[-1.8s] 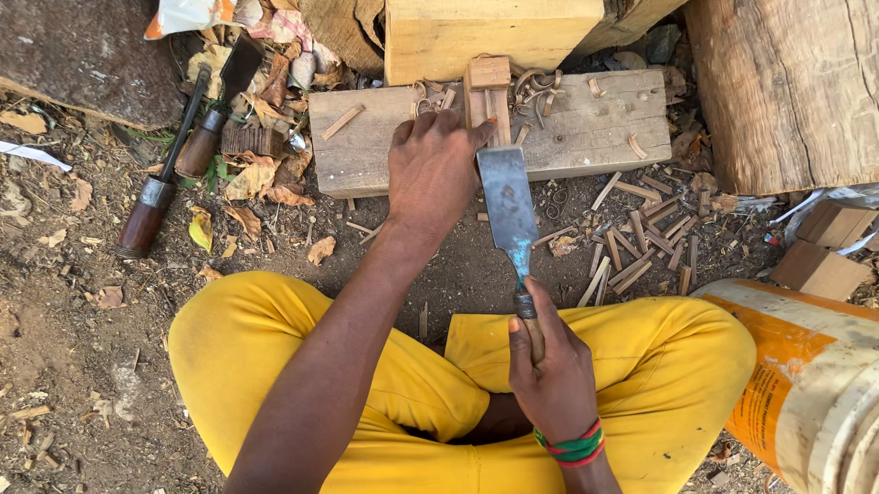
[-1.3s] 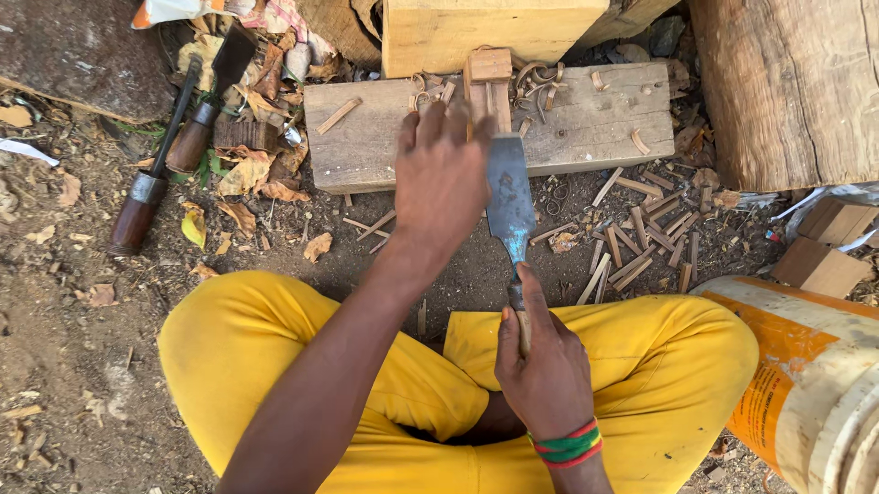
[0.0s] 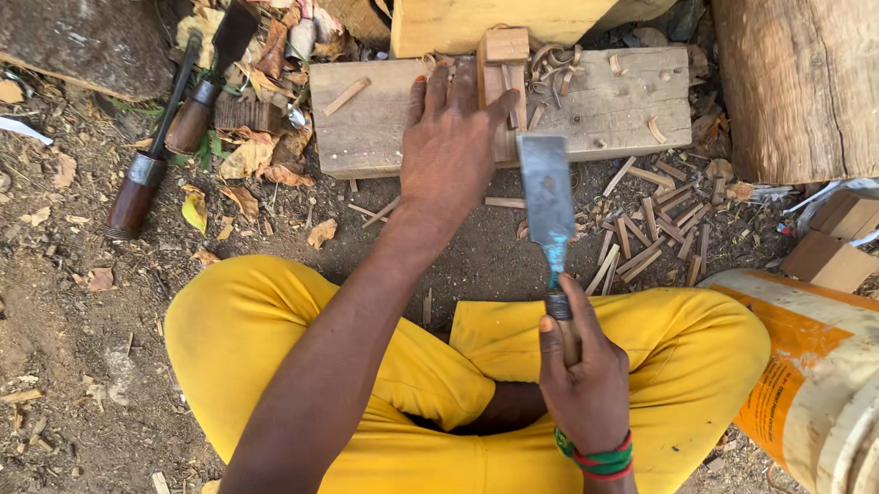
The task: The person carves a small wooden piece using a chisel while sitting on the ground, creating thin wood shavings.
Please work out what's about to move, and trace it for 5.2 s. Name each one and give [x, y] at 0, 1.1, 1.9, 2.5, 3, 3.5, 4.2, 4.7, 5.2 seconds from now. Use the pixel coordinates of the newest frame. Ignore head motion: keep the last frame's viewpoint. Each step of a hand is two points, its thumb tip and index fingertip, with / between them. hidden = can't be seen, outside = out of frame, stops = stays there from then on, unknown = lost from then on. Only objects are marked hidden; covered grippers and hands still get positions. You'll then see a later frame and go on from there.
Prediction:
wide chisel with blue-stained blade: [555, 255] [565, 234] [563, 247] [543, 248] [533, 245] [521, 263] [529, 188] [575, 249] [565, 250]
left hand: [474, 133]/[512, 95] [499, 138]/[509, 104] [489, 135]/[504, 96] [472, 141]/[503, 95] [492, 166]/[512, 120] [516, 192]/[516, 144] [484, 124]/[501, 93] [490, 141]/[514, 115] [486, 131]/[509, 104]
right hand: [546, 318]/[566, 278] [558, 293]/[576, 253] [558, 307]/[577, 265] [539, 310]/[555, 264] [525, 311]/[543, 259] [514, 291]/[533, 245] [515, 255]/[537, 211] [561, 302]/[578, 266] [550, 309]/[569, 274]

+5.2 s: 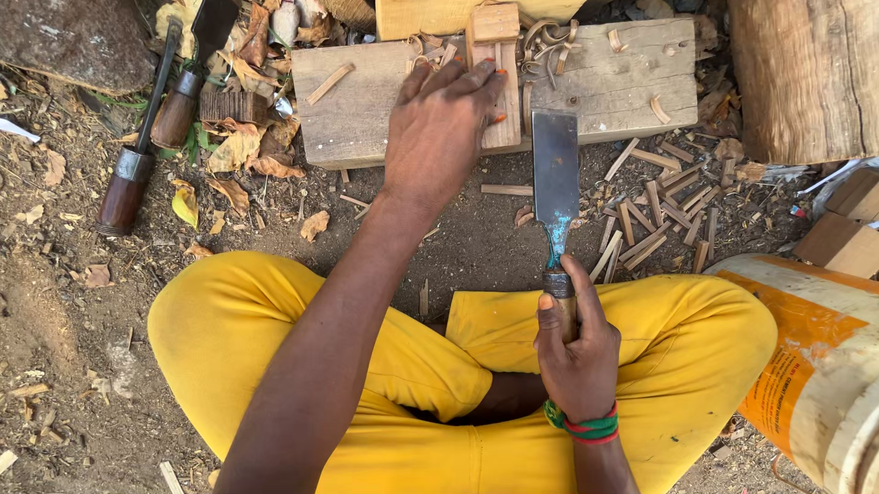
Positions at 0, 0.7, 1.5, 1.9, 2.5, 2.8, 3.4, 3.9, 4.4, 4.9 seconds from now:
wide chisel with blue-stained blade: [558, 236] [555, 240] [559, 238] [549, 236] [529, 233] [527, 226] [510, 251] [499, 204] [600, 245] [566, 234]
thin wooden strip: [500, 69] hidden hidden [497, 55] [499, 51] [498, 47] [497, 65] [497, 70] [497, 75] [483, 113]
left hand: [474, 112]/[498, 82] [476, 115]/[509, 73] [464, 127]/[511, 90] [487, 95]/[514, 70] [471, 111]/[510, 56] [469, 108]/[509, 51] [510, 181]/[512, 133] [496, 126]/[513, 83] [459, 117]/[509, 85] [480, 109]/[465, 40]
right hand: [542, 298]/[563, 260] [541, 300]/[560, 264] [543, 297]/[564, 261] [535, 297]/[557, 262] [522, 298]/[539, 257] [518, 293]/[536, 244] [499, 279]/[522, 233] [490, 228]/[510, 182] [579, 300]/[598, 259] [550, 293]/[568, 253]

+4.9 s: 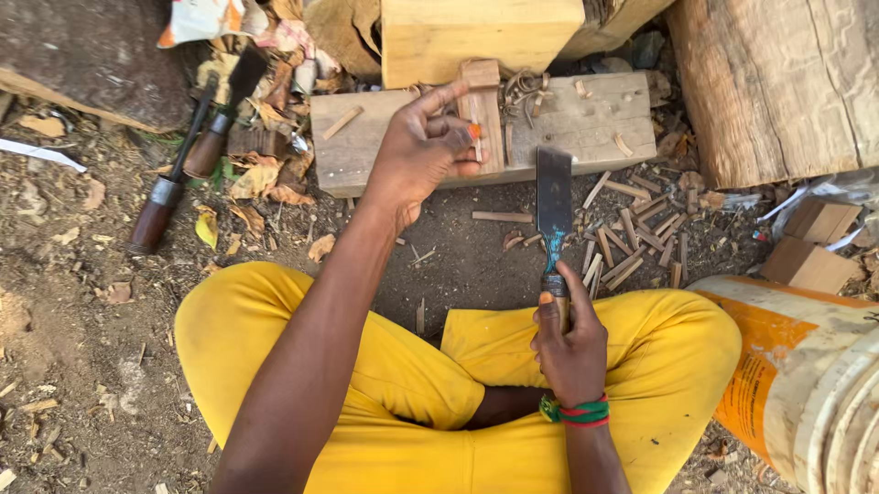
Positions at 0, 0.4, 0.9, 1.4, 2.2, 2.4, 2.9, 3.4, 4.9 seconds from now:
wide chisel with blue-stained blade: [554, 248] [553, 253] [543, 255] [543, 256] [789, 302] [757, 304] [746, 287] [733, 272] [571, 224]
thin flat wooden strip: [501, 217] [501, 217] [501, 217] [501, 217] [501, 217] [501, 217] [518, 212] [525, 183] [493, 117]
left hand: [473, 139]/[461, 88] [476, 149]/[468, 113] [347, 253]/[367, 215] [357, 246]/[374, 216] [466, 250]/[471, 225] [515, 246]/[519, 239] [510, 215]/[514, 197] [536, 194]/[532, 170] [507, 135]/[483, 104]
right hand: [542, 301]/[557, 266] [536, 303]/[552, 269] [526, 309]/[546, 270] [530, 310]/[548, 269] [721, 358]/[770, 330] [706, 351]/[746, 323] [707, 334]/[734, 305] [685, 319]/[725, 295] [555, 280]/[573, 245]

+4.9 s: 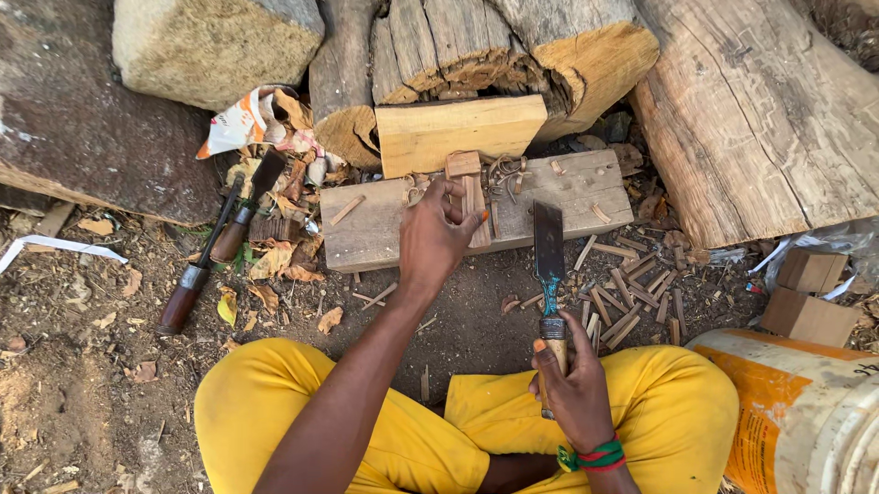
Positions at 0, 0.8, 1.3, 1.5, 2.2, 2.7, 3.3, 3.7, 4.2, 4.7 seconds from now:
wide chisel with blue-stained blade: [551, 292] [543, 295] [537, 297] [534, 304] [519, 323] [524, 319] [514, 328] [512, 340] [508, 338] [506, 337]
left hand: [481, 217]/[458, 192] [471, 235]/[464, 208] [475, 253]/[467, 202] [471, 257]/[468, 203] [463, 252]/[470, 203] [467, 252]/[465, 206] [459, 251]/[466, 211] [455, 249]/[466, 211] [455, 253]/[467, 223] [452, 245]/[463, 222]

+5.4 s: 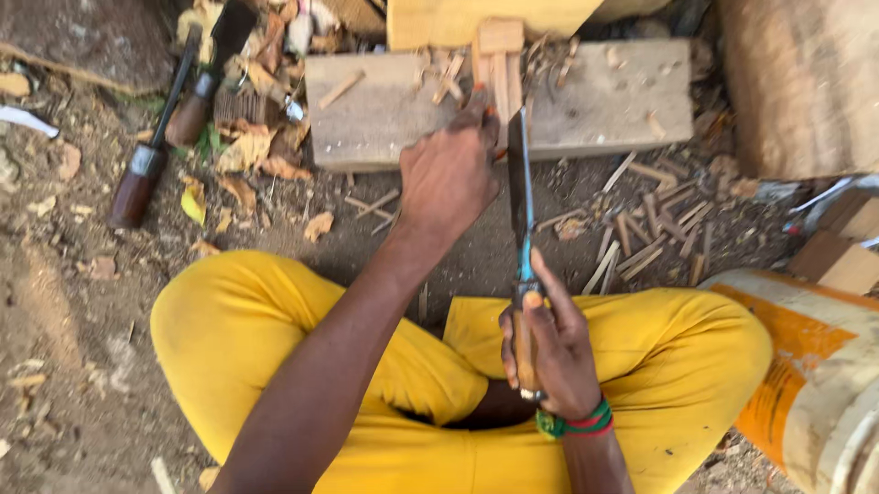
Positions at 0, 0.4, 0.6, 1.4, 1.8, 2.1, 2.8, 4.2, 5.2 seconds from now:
wide chisel with blue-stained blade: [525, 255] [532, 249] [524, 242] [524, 230] [521, 223] [524, 212] [537, 257] [543, 248] [543, 246]
thin flat wooden strip: [501, 86] [501, 88] [496, 79] [494, 84] [494, 80] [495, 85] [518, 100] [504, 94] [499, 96]
left hand: [465, 167]/[473, 125] [478, 183]/[473, 98] [478, 175]/[486, 112] [472, 171]/[473, 107] [466, 162]/[481, 128] [467, 163]/[484, 122] [464, 146]/[490, 111] [502, 148]/[494, 92] [509, 156]/[495, 157]
right hand: [533, 299]/[533, 258] [538, 292]/[539, 248] [532, 291]/[533, 245] [532, 275]/[534, 235] [530, 270]/[532, 228] [532, 255]/[535, 212] [551, 299]/[547, 256] [548, 295]/[553, 248] [546, 292]/[553, 248]

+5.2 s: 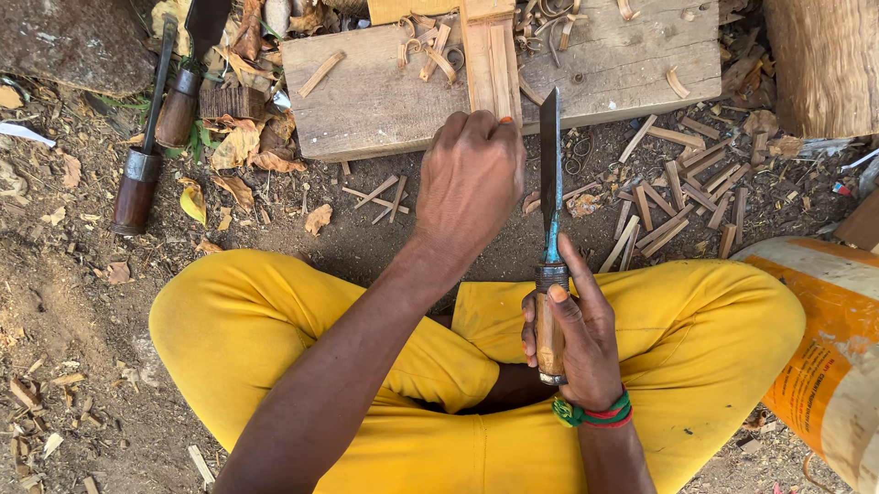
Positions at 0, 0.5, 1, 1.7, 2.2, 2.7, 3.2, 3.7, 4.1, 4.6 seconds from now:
wide chisel with blue-stained blade: [552, 237] [548, 242] [542, 254] [543, 253] [541, 242] [539, 227] [536, 211] [529, 208] [536, 218] [524, 169]
thin flat wooden strip: [500, 71] [500, 61] [496, 52] [500, 58] [500, 60] [503, 57] [497, 65] [500, 70] [495, 63] [491, 61]
left hand: [513, 140]/[497, 141] [465, 152]/[496, 114] [489, 132]/[494, 97] [489, 139]/[496, 124] [492, 123]/[501, 110] [488, 133]/[498, 116] [493, 129]/[504, 108] [493, 147]/[502, 126] [494, 134]/[502, 114] [488, 129]/[500, 115]
right hand: [555, 289]/[564, 238] [551, 298]/[558, 244] [558, 308]/[554, 258] [554, 302]/[551, 255] [550, 288]/[551, 242] [549, 271]/[552, 223] [547, 257]/[548, 211] [539, 260]/[542, 213] [543, 256]/[537, 208] [537, 217]/[533, 172]

